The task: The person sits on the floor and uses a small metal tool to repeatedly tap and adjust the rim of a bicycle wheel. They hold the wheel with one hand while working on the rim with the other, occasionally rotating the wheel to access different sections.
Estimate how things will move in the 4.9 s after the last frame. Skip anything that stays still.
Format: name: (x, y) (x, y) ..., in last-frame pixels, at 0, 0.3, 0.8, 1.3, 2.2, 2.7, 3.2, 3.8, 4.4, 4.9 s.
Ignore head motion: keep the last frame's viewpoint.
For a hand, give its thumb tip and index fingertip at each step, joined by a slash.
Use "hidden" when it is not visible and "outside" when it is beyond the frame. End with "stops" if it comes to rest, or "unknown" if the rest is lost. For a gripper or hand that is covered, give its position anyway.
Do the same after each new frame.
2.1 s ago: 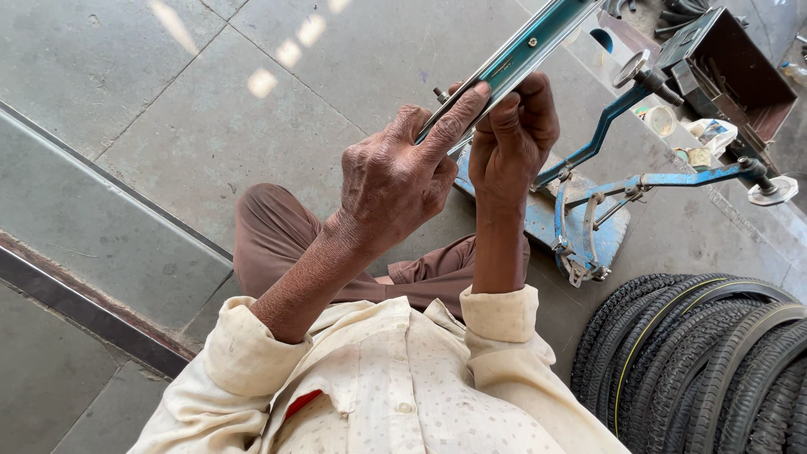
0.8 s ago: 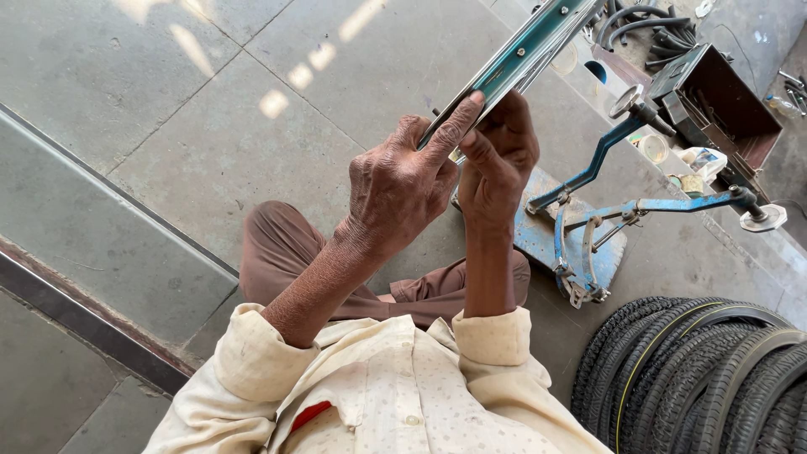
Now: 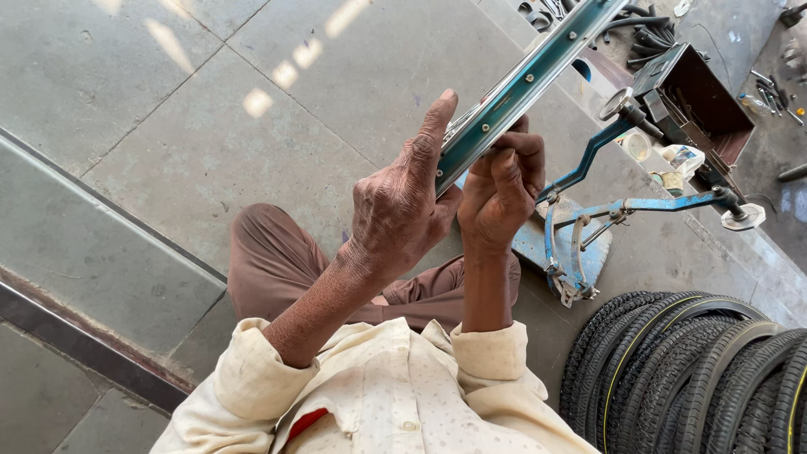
bicycle wheel with teal rim: (517, 95) (510, 111) (504, 138) (490, 143) (494, 145) (495, 134) (484, 140) (511, 95) (506, 68) (528, 49)
small metal spoke key: hidden (453, 138) hidden hidden hidden hidden (481, 173) (538, 136) hidden hidden
left hand: (456, 179)/(439, 100) (443, 190)/(429, 109) (459, 211)/(424, 136) (442, 217)/(418, 141) (440, 213)/(419, 142) (452, 206)/(436, 144) (419, 209)/(408, 145) (452, 174)/(482, 114) (440, 155)/(473, 93) (444, 155)/(474, 86)
right hand: (506, 155)/(505, 136) (457, 147)/(480, 105) (457, 184)/(486, 144) (472, 193)/(479, 176) (451, 184)/(485, 140) (448, 194)/(470, 181) (491, 160)/(510, 146) (516, 156)/(530, 151) (502, 113)/(490, 95) (503, 114)/(494, 95)

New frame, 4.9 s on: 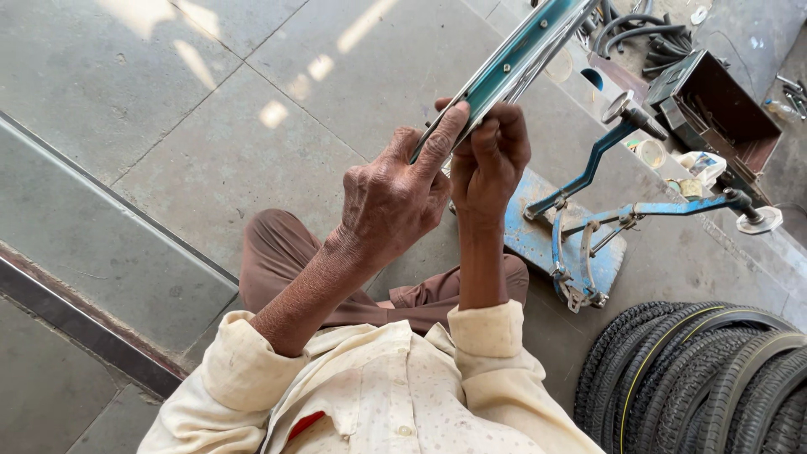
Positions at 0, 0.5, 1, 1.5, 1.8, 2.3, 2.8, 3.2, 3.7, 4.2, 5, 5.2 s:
bicycle wheel with teal rim: (507, 71) (519, 64) (514, 68) (508, 70) (510, 72) (507, 76) (496, 98) (501, 104) (494, 113) (502, 109) (495, 89) (505, 107)
small metal spoke key: hidden hidden hidden hidden hidden hidden hidden (459, 129) (466, 118) (480, 153) hidden hidden
left hand: (436, 168)/(457, 106) (442, 163)/(468, 104) (452, 158)/(462, 96) (449, 155)/(461, 98) (457, 158)/(467, 103) (463, 159)/(469, 106) (467, 171)/(431, 104) (475, 180)/(441, 106) (439, 194)/(421, 140) (468, 169)/(456, 113) (442, 180)/(472, 119) (455, 191)/(481, 133)
right hand: (489, 130)/(481, 113) (452, 140)/(472, 98) (477, 140)/(484, 115) (457, 138)/(473, 90) (476, 136)/(485, 114) (493, 138)/(497, 115) (469, 145)/(483, 101) (466, 142)/(489, 104) (493, 123)/(487, 105) (481, 167)/(489, 156) (490, 139)/(494, 90) (458, 124)/(461, 91)

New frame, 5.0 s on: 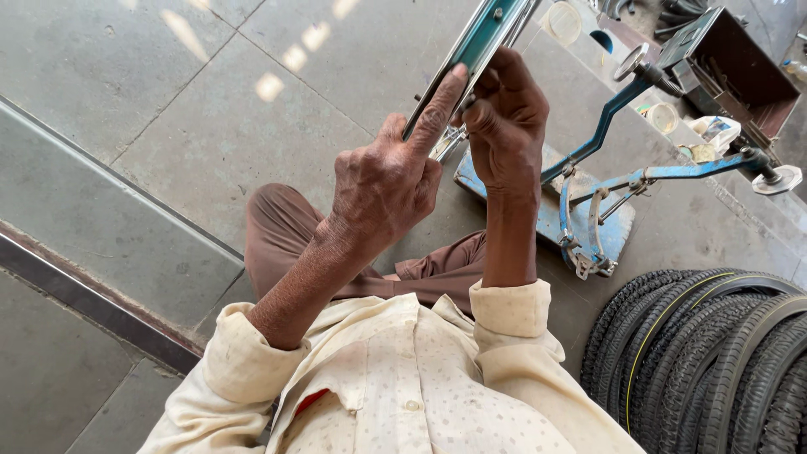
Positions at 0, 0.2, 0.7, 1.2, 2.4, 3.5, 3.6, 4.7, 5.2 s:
bicycle wheel with teal rim: (477, 48) (488, 68) (504, 62) (513, 97) (512, 85) (514, 77) (519, 86) (484, 117) (484, 108)
left hand: (426, 152)/(451, 82) (439, 164)/(461, 97) (448, 154)/(464, 99) (457, 179)/(430, 107) (439, 176)/(452, 103) (458, 165)/(440, 89) (462, 169)/(438, 89) (454, 204)/(420, 128) (434, 189)/(424, 129)
right hand: (473, 105)/(477, 49) (441, 90)/(443, 54) (461, 141)/(482, 113) (464, 136)/(468, 90) (458, 103)/(477, 61) (487, 131)/(512, 70) (478, 118)/(509, 66) (458, 143)/(487, 131) (452, 169)/(475, 153)

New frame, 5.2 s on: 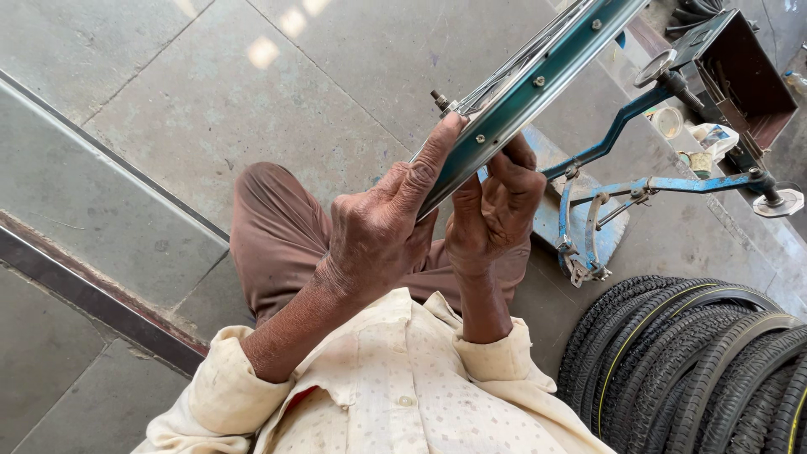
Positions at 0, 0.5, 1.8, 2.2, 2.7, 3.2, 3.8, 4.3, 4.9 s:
bicycle wheel with teal rim: (511, 107) (517, 105) (546, 3) outside outside (582, 22) (575, 80) (558, 108) (558, 94)
small metal spoke key: hidden hidden hidden hidden hidden (509, 51) (530, 84) (505, 115) (522, 87)
left hand: (443, 190)/(442, 126) (423, 186)/(431, 126) (473, 95)/(507, 19) (479, 83)/(503, 1) (503, 97)/outside (508, 133)/(482, 22) (506, 162)/(479, 55) (488, 189)/(468, 89) (507, 181)/(466, 83)
right hand: (466, 172)/(494, 156) (546, 112)/(563, 100) (467, 42)/outside (506, 61)/(522, 24) (508, 53)/(530, 16) (494, 64)/(521, 14) (555, 130)/(546, 110) (486, 129)/(509, 79) (542, 130)/(546, 105)

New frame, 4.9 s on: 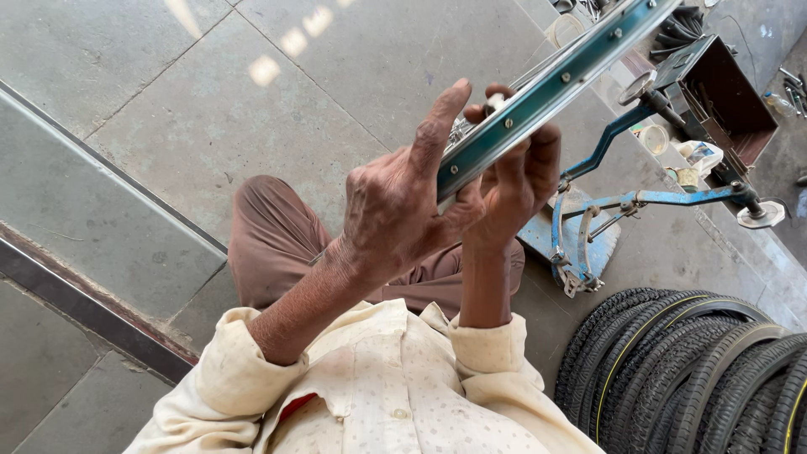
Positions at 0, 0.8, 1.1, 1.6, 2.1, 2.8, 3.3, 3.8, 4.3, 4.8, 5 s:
bicycle wheel with teal rim: (527, 108) (511, 70) (525, 47) (538, 51) (543, 37) (552, 58) (555, 79) (575, 74) (573, 83) (570, 84) (561, 89)
left hand: (483, 191)/(441, 98) (447, 154)/(462, 100) (478, 127)/(489, 67) (487, 131)/(495, 86) (481, 128)/(496, 75) (495, 140)/(509, 88) (514, 138)/(500, 57) (519, 139)/(540, 73) (541, 130)/(544, 62) (543, 139)/(520, 53) (542, 142)/(512, 54)
right hand: (515, 143)/(519, 119) (484, 136)/(486, 118) (506, 121)/(506, 96) (492, 128)/(520, 77) (464, 95)/(478, 47) (492, 111)/(507, 63) (533, 139)/(548, 104) (542, 134)/(547, 67) (528, 118)/(560, 87) (546, 136)/(559, 112) (538, 117)/(575, 74)

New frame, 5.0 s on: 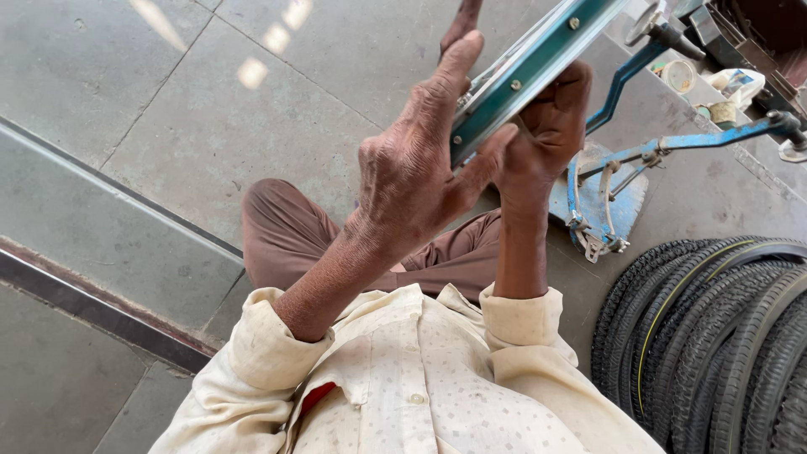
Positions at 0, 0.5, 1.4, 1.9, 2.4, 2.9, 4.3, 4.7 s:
bicycle wheel with teal rim: (520, 78) (478, 85) (492, 41) (496, 56) (502, 61) (519, 30) (493, 64) (490, 58)
left hand: (510, 136)/(460, 50) (465, 135)/(444, 68) (472, 124)/(456, 62) (471, 129)/(429, 47) (442, 151)/(455, 79) (448, 128)/(485, 48) (445, 152)/(433, 61) (441, 153)/(426, 59)
right hand: (508, 106)/(544, 52) (504, 98)/(490, 56) (459, 120)/(467, 92) (478, 95)/(479, 96) (473, 112)/(488, 101) (519, 72)/(502, 54) (489, 114)/(483, 58) (485, 103)/(476, 56)

